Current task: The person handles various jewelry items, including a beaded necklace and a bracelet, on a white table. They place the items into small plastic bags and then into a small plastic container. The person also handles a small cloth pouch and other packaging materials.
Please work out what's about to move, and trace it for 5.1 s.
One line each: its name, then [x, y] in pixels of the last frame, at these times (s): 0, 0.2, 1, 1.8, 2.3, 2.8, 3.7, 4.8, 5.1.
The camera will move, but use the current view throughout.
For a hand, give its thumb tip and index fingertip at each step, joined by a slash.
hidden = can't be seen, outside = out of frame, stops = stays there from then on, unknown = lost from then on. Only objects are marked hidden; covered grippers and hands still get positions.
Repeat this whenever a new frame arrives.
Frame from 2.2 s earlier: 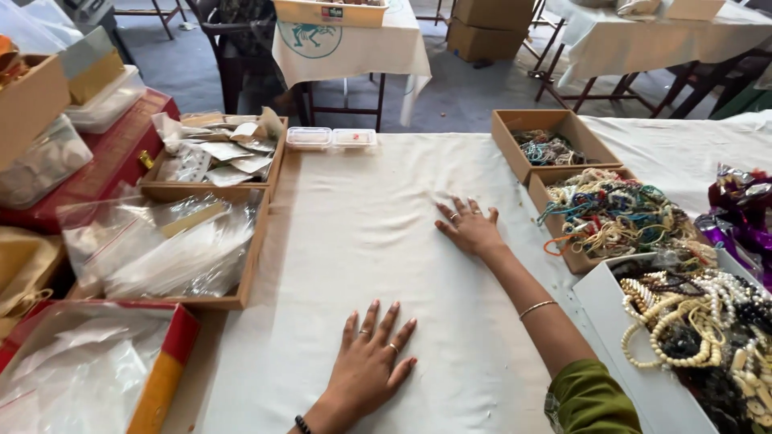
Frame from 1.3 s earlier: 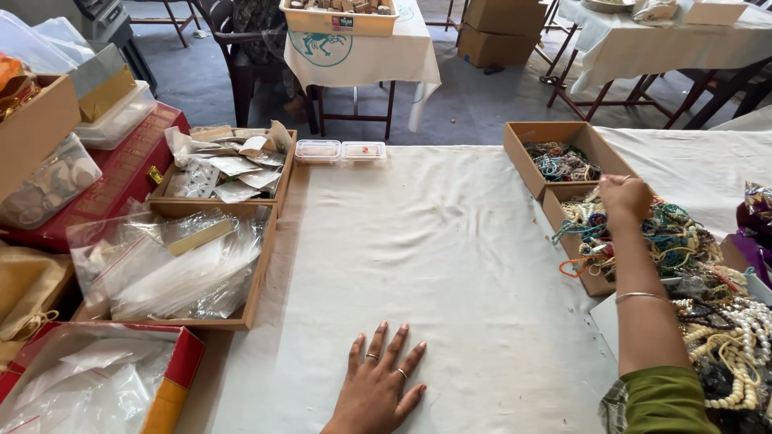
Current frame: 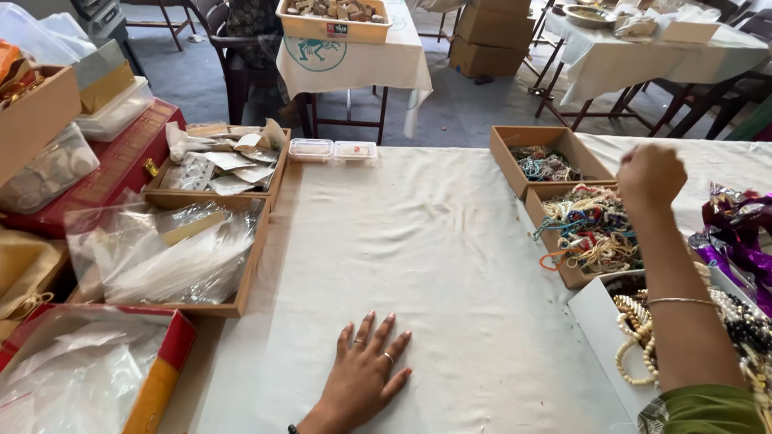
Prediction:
cream and green beaded necklace: hidden hidden hidden [571, 185] [534, 173] [424, 310] [401, 313] [400, 316] [399, 320]
left hand: [408, 371]/[406, 331] [406, 370]/[405, 332] [406, 366]/[402, 328] [406, 365]/[404, 332] [406, 363]/[404, 326] [375, 328]/[383, 321] [320, 297]/[318, 293] [363, 317]/[357, 311] [382, 320]/[385, 318]
right hand: [629, 161]/[632, 165] [608, 182]/[611, 190] [558, 191]/[578, 187] [578, 173]/[583, 179] [565, 141]/[560, 141] [458, 282]/[456, 283] [469, 300]/[465, 300] [437, 300]/[433, 294] [417, 319]/[408, 313]

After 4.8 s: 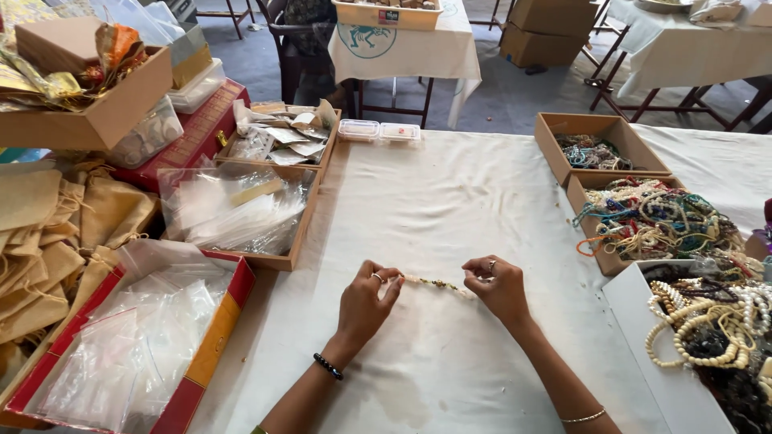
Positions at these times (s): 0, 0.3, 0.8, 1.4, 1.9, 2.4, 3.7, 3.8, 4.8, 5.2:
cream and green beaded necklace: [434, 283] [433, 286] [433, 287] [423, 279] [426, 281] [431, 284] [425, 300] [425, 301] [428, 298] [434, 288]
left hand: [401, 280]/[395, 274] [417, 284]/[420, 284] [429, 294]/[431, 288] [423, 289]/[425, 285] [425, 289]/[421, 292] [432, 296]/[430, 291] [426, 294]/[428, 288] [426, 295]/[428, 289] [429, 296]/[434, 289] [419, 323]/[420, 308]
right hand: [470, 272]/[466, 267] [450, 287]/[441, 281] [441, 294]/[436, 288] [430, 298]/[432, 287] [430, 297]/[435, 288] [433, 301]/[438, 294] [441, 296]/[436, 296] [440, 296]/[436, 295] [440, 295]/[438, 291] [454, 280]/[452, 280]

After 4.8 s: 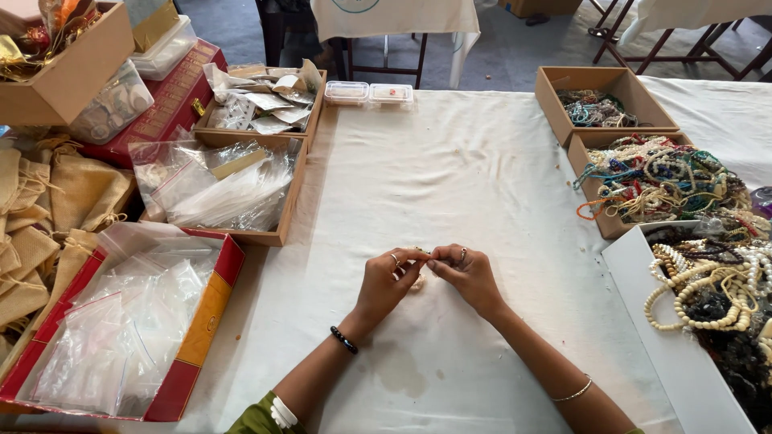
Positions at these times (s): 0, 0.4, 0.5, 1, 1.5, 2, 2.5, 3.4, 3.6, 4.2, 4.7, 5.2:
cream and green beaded necklace: [421, 265] [427, 255] [427, 255] [429, 256] [429, 255] [425, 253] [421, 255] [420, 255] [420, 253] [421, 256] [423, 255] [434, 256]
left hand: [422, 263]/[427, 256] [412, 291]/[413, 275] [411, 282]/[411, 276] [410, 260]/[405, 260] [404, 249]/[417, 237] [405, 252]/[413, 232] [413, 261]/[417, 239] [414, 257]/[418, 242] [415, 259]/[419, 243] [411, 260]/[417, 245] [416, 261]/[412, 254] [398, 258]/[413, 246]
right hand: [433, 261]/[431, 258] [448, 246]/[447, 246] [448, 246]/[446, 246] [450, 249]/[447, 248] [448, 251]/[447, 249] [440, 257]/[439, 256] [430, 263]/[429, 261] [425, 267]/[425, 262] [425, 267]/[424, 261] [429, 266]/[431, 258] [446, 254]/[440, 259] [499, 223]/[476, 221]

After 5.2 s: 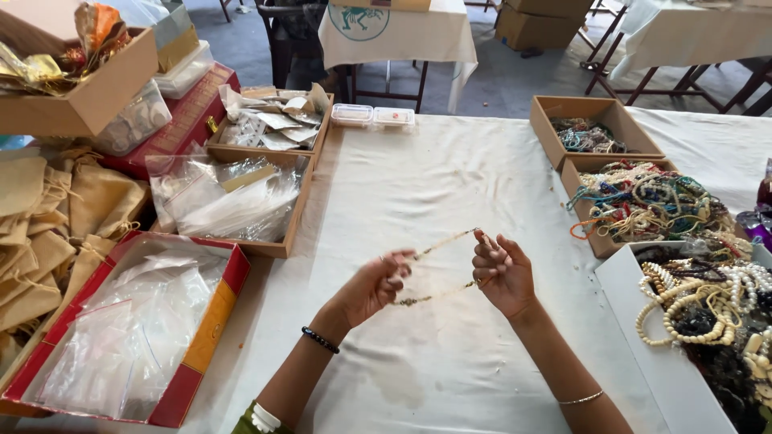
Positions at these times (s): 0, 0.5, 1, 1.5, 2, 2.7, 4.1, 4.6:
cream and green beaded necklace: [437, 268] [430, 262] [445, 282] [409, 253] [417, 285] [423, 274] [436, 269] [435, 268]
left hand: [402, 268]/[417, 257] [392, 247]/[412, 234] [436, 286]/[447, 300] [387, 245]/[407, 234] [431, 292]/[426, 289] [423, 277]/[421, 268] [69, 302]/[69, 291] [129, 258]/[135, 254]
right hand: [500, 237]/[478, 235] [459, 260]/[452, 240] [465, 254]/[457, 246] [442, 273]/[431, 254] [432, 283]/[424, 271] [426, 286]/[423, 261] [437, 275]/[435, 261] [436, 273]/[433, 261]

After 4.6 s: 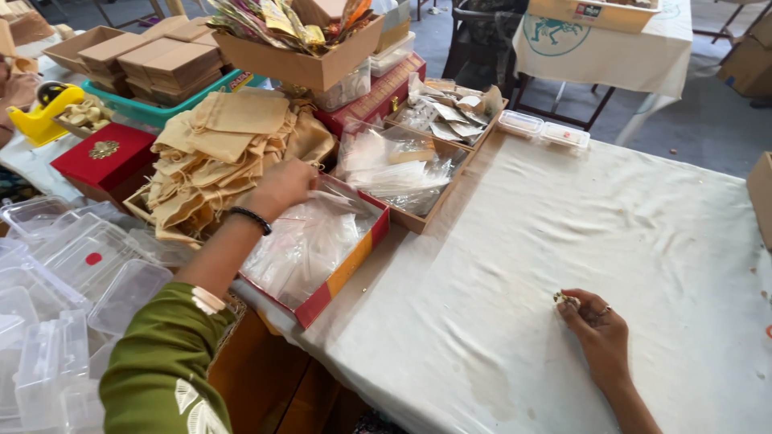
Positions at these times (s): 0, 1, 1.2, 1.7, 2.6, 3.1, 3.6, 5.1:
cream and green beaded necklace: [564, 300] [560, 301] [557, 308] [564, 321] [574, 313] [574, 310] [573, 310] [581, 320]
small clear plastic zip bag: [323, 197] [363, 153] [456, 236] [543, 301] [556, 299] [554, 296] [561, 298] [562, 314]
left hand: [308, 192]/[312, 190] [371, 173]/[369, 167] [462, 225]/[459, 222] [558, 288]/[559, 279] [565, 308]/[551, 306] [561, 304]/[551, 299] [557, 303]/[555, 301] [560, 316]/[555, 311]
right hand: [564, 306]/[564, 292] [568, 306]/[562, 297] [569, 303]/[559, 293] [567, 310]/[558, 310] [562, 311]/[570, 311] [558, 311]/[568, 312] [558, 315]/[566, 311] [570, 315]/[573, 309]

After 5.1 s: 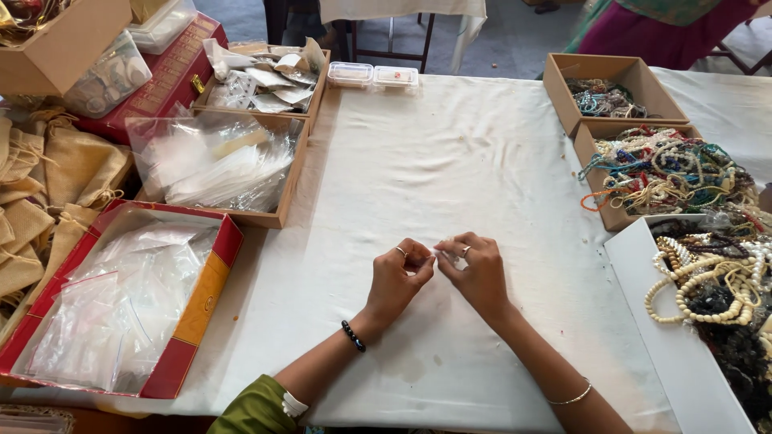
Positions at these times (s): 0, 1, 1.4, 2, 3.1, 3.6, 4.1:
cream and green beaded necklace: [449, 254] [450, 258] [455, 255] [463, 250] [442, 244] [436, 249] [433, 255]
small clear plastic zip bag: [433, 256] [437, 266] [435, 274] [417, 251] [421, 258] stops
left hand: [432, 259]/[426, 256] [438, 287]/[446, 244] [448, 292]/[451, 259] [434, 269]/[422, 229] [444, 276]/[428, 232] stops
right hand: [439, 254]/[440, 247] [438, 263]/[446, 263] [439, 265]/[439, 256] [471, 256]/[460, 236] [449, 242]/[446, 224] [449, 254]/[441, 242] [450, 259]/[439, 246]

